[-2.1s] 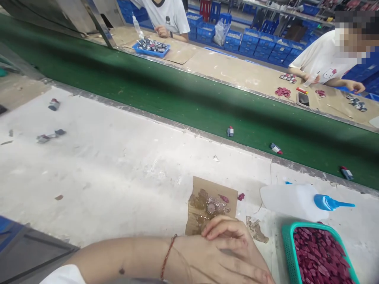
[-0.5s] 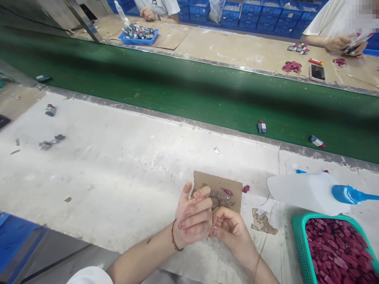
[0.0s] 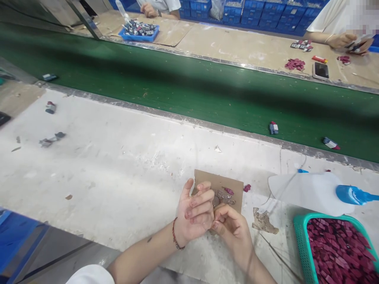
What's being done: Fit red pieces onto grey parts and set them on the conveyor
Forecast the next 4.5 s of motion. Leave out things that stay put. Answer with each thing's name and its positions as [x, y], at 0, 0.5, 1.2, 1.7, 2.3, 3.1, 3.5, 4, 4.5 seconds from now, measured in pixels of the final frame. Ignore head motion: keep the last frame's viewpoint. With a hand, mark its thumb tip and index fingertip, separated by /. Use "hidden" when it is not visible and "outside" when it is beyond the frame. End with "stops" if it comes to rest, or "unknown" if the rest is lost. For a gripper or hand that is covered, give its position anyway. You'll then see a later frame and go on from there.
left hand: [196, 179]/[195, 191] [193, 175]/[189, 188] [196, 177]/[191, 193] [196, 182]/[191, 201] [188, 172]/[182, 185] [195, 178]/[195, 184] [195, 180]/[197, 185] [194, 176]/[196, 188] [198, 180]/[200, 191]
right hand: [210, 221]/[215, 224] [213, 223]/[209, 229] [210, 218]/[210, 220] [214, 221]/[213, 229] [207, 233]/[195, 240] [219, 214]/[214, 213] [217, 205]/[214, 209] [219, 206]/[215, 209] [221, 206]/[219, 211]

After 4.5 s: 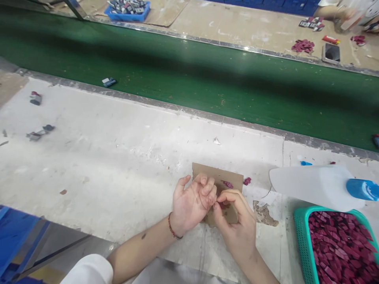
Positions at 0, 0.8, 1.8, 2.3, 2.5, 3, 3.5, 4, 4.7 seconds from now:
left hand: [195, 174]/[197, 185] [196, 175]/[198, 184] [196, 177]/[198, 183] [198, 180]/[202, 191] [199, 182]/[204, 192] [196, 182]/[202, 188] [198, 182]/[202, 185] [201, 180]/[203, 185] [206, 178]/[209, 180]
right hand: [219, 200]/[217, 206] [218, 199]/[215, 207] [219, 201]/[218, 204] [220, 202]/[219, 207] [220, 202]/[220, 209] [219, 199]/[218, 208] [223, 202]/[222, 207] [224, 197]/[224, 203] [235, 203]/[233, 199]

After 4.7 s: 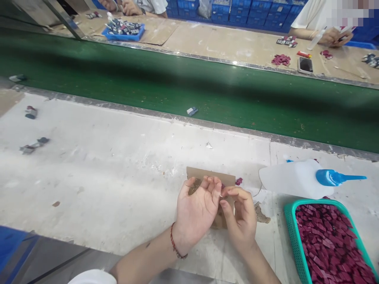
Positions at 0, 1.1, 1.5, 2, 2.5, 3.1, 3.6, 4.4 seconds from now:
grey part with white patch: [192, 111] [192, 111] [192, 111] [233, 120] [231, 125] [181, 176] [165, 176] [165, 177]
small red piece: hidden hidden hidden hidden hidden [312, 231] [193, 193] [199, 189]
left hand: [199, 179]/[201, 180] [193, 171]/[195, 172] [197, 155]/[194, 159] [233, 125]/[236, 117] [228, 127]/[232, 119] [190, 180]/[192, 178] [189, 182]/[190, 176] [191, 187]/[197, 179]
right hand: [225, 198]/[223, 194] [222, 201]/[216, 209] [240, 188]/[237, 189] [257, 200]/[249, 199] [311, 236]/[297, 228] [317, 231]/[301, 218] [215, 198]/[210, 197] [218, 195]/[215, 195]

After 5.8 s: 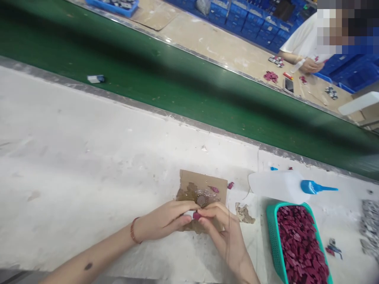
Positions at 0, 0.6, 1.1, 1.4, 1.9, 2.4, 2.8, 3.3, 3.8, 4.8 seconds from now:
grey part with white patch: [189, 215] [208, 130] [220, 121] stops
grey part with white patch: [96, 79] [96, 79] [127, 88] [141, 92] [182, 154] [185, 185] [181, 185] [182, 198] [180, 203] [198, 198]
small red piece: [197, 215] [217, 130] [226, 118] stops
small red piece: hidden hidden [290, 225] [263, 223] [217, 207] [201, 202] [205, 199] [203, 201] [192, 203] [208, 200]
left hand: [194, 216]/[197, 221] [200, 133]/[202, 123] [153, 99]/[143, 85] [145, 96]/[143, 88] [185, 150]/[183, 147] [194, 188]/[193, 182] [191, 188]/[194, 178] [192, 192]/[186, 205] [189, 189]/[182, 211] [195, 198]/[193, 202]
right hand: [201, 217]/[194, 217] [285, 228]/[277, 224] [281, 226]/[277, 219] [261, 220]/[254, 215] [219, 208]/[216, 206] [208, 205]/[198, 205] [211, 203]/[207, 203] [208, 204]/[209, 205] [201, 206]/[196, 207] [252, 221]/[245, 216]

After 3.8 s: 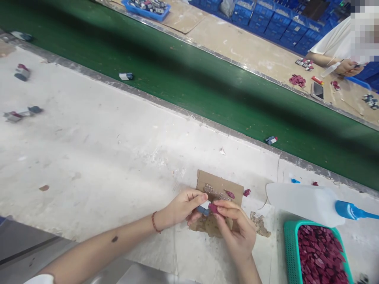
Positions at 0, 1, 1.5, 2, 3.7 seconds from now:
grey part with white patch: [204, 207] [207, 200] [219, 125] [328, 162] [328, 162]
grey part with white patch: [126, 77] [126, 77] [126, 77] [174, 93] [193, 192]
small red piece: [213, 208] [211, 202] [224, 126] [334, 168] [334, 168]
left hand: [210, 194]/[198, 214] [212, 203]/[210, 206] [212, 127]/[210, 119] [174, 100]/[172, 92] [213, 189]/[217, 188]
right hand: [218, 212]/[215, 212] [272, 238]/[265, 231] [315, 248]/[306, 244] unknown

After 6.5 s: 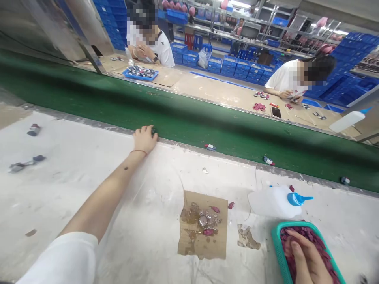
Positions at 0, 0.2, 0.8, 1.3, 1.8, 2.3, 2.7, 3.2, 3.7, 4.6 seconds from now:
grey part with white patch: [153, 130] [158, 139] [187, 191] [188, 198] [196, 207] [197, 212] [199, 212] [205, 148] [210, 146] [210, 146]
small red piece: hidden [250, 225] [202, 209] [203, 213] [204, 209] [205, 212] [206, 213] [211, 147] [215, 145] [215, 145]
left hand: [160, 131]/[156, 125] [162, 127]/[159, 124] [200, 196]/[199, 196] [198, 207]/[202, 198] [203, 218]/[206, 208] [204, 224]/[207, 213] [206, 223]/[208, 213] [206, 153]/[209, 146] [189, 180]/[206, 179] [177, 184]/[186, 189]

